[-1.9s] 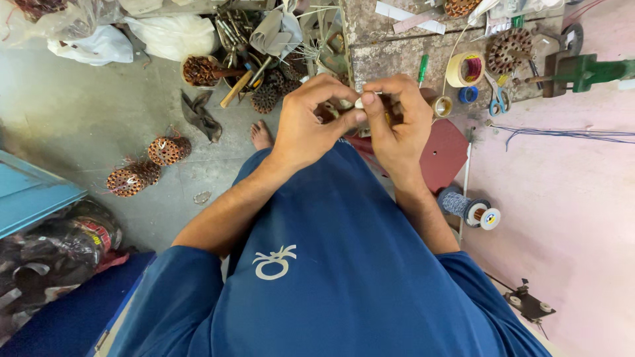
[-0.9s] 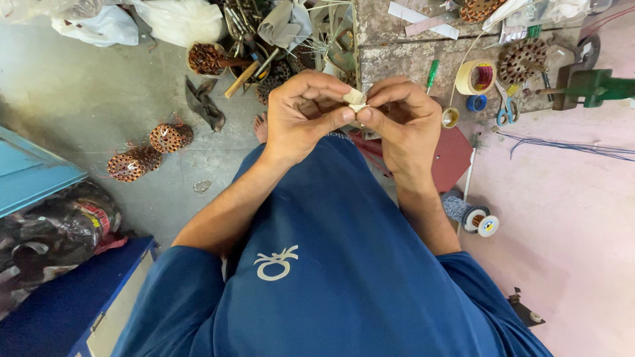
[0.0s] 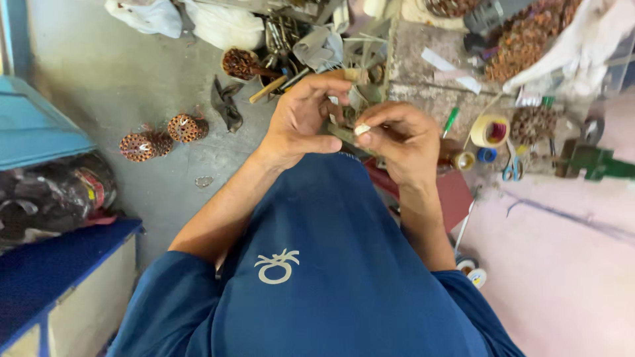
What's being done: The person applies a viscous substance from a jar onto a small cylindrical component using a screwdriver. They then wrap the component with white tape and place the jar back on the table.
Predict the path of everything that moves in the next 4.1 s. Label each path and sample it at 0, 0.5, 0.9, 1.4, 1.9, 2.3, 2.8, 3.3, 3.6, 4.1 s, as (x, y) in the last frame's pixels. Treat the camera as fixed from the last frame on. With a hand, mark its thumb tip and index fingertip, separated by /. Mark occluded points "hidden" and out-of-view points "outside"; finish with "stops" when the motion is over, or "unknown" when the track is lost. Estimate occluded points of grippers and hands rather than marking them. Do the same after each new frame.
amber oil bottle: (453, 159) (453, 159) (453, 159) (453, 159) (453, 159) (453, 159) (453, 159) (409, 145) (410, 155) (408, 159)
blue bottle cap: (486, 155) (486, 155) (486, 155) (486, 155) (486, 155) (486, 155) (486, 155) (486, 155) (486, 155) (460, 155)
left hand: (338, 149)/(339, 89) (216, 187)/(209, 153) (134, 238)/(143, 185) (179, 191)/(208, 220) (242, 351)/outside (258, 324)/(261, 320) (353, 249)/(363, 228) (432, 171)/(443, 133) (430, 175)/(441, 144) (432, 177)/(439, 148)

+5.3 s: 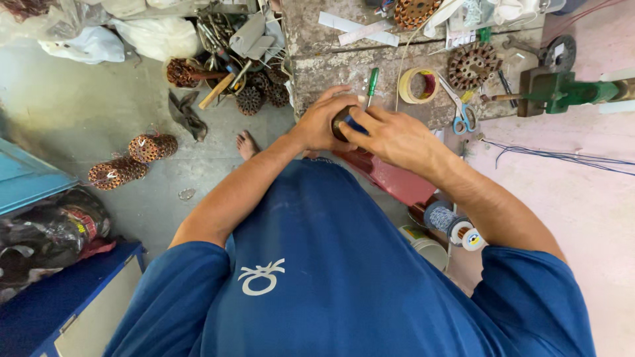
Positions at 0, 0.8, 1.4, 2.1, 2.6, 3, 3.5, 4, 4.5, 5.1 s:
amber oil bottle: (343, 124) hidden hidden (409, 152) stops
blue bottle cap: (356, 123) hidden hidden (335, 8) stops
steel water bottle: outside outside outside outside outside (388, 343) (382, 330) (437, 299) (428, 187) (309, 91)
steel bottle lid: outside outside outside outside outside (387, 355) (405, 314) (490, 282) (476, 162) (336, 26)
left hand: (351, 146)/(357, 101) (355, 110)/(358, 74) (347, 89)/(349, 59) (387, 93)/(381, 40) (456, 281)/(445, 275) (393, 316)/(428, 334) outside (434, 306)/(503, 270) (431, 183)/(478, 143) (349, 85)/outside
right hand: (368, 141)/(345, 122) (343, 105)/(359, 85) (333, 66)/(342, 56) (373, 178)/(393, 177) (364, 293)/(355, 311) (394, 321)/(387, 344) (364, 324)/(414, 320) (415, 252)/(437, 256) (378, 166)/(410, 156) (272, 103)/(312, 63)

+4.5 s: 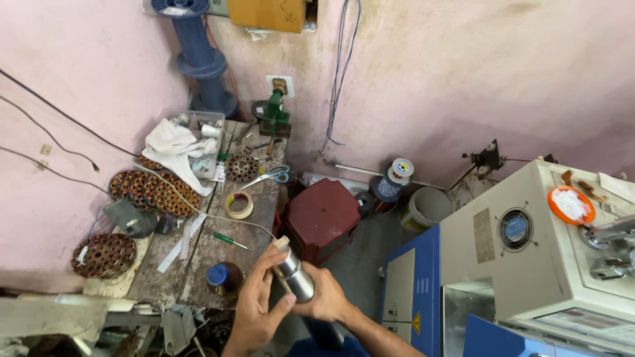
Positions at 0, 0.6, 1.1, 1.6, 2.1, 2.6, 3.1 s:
steel water bottle: (301, 288) outside outside outside outside outside outside
steel bottle lid: (285, 262) (166, 353) outside outside outside outside outside
left hand: (294, 290)/(280, 251) (202, 349)/(172, 289) outside outside outside outside outside
right hand: (284, 314)/(290, 280) outside/(200, 345) outside outside outside outside outside

